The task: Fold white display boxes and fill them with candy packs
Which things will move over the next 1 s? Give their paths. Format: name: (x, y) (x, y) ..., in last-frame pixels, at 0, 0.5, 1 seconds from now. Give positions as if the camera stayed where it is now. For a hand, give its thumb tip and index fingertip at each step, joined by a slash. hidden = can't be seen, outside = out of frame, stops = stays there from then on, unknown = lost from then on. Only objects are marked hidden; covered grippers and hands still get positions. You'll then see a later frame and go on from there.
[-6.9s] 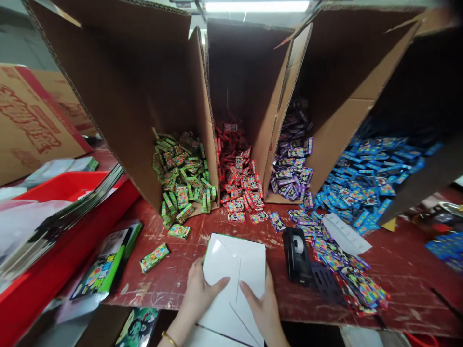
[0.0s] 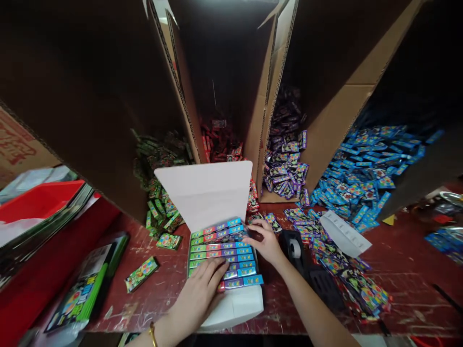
left hand: (224, 291)/(229, 268) (202, 290)/(225, 272) (200, 287)/(217, 265)
right hand: (244, 239)/(245, 229) (230, 236)/(221, 226) (244, 234)/(237, 225)

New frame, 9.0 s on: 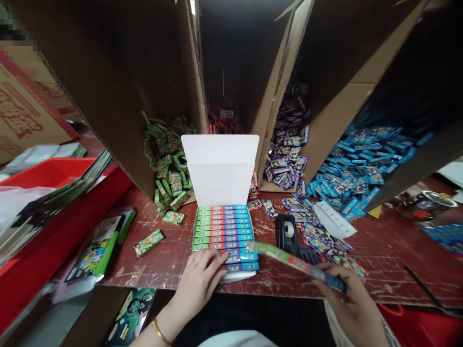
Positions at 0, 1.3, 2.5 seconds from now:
single multicolored candy pack: (297, 265) (278, 227) hidden
left hand: (221, 269)/(228, 253) (214, 283)/(222, 232) (209, 252)/(208, 227)
right hand: (318, 283)/(324, 277) (284, 242)/(281, 229) (246, 237)/(239, 229)

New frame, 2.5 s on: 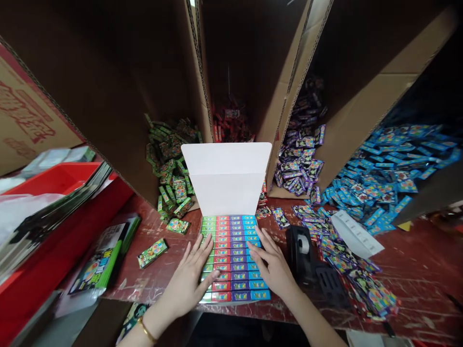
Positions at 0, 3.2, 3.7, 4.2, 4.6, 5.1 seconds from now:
right hand: (254, 255)/(246, 244) (333, 293)/(326, 289) unknown

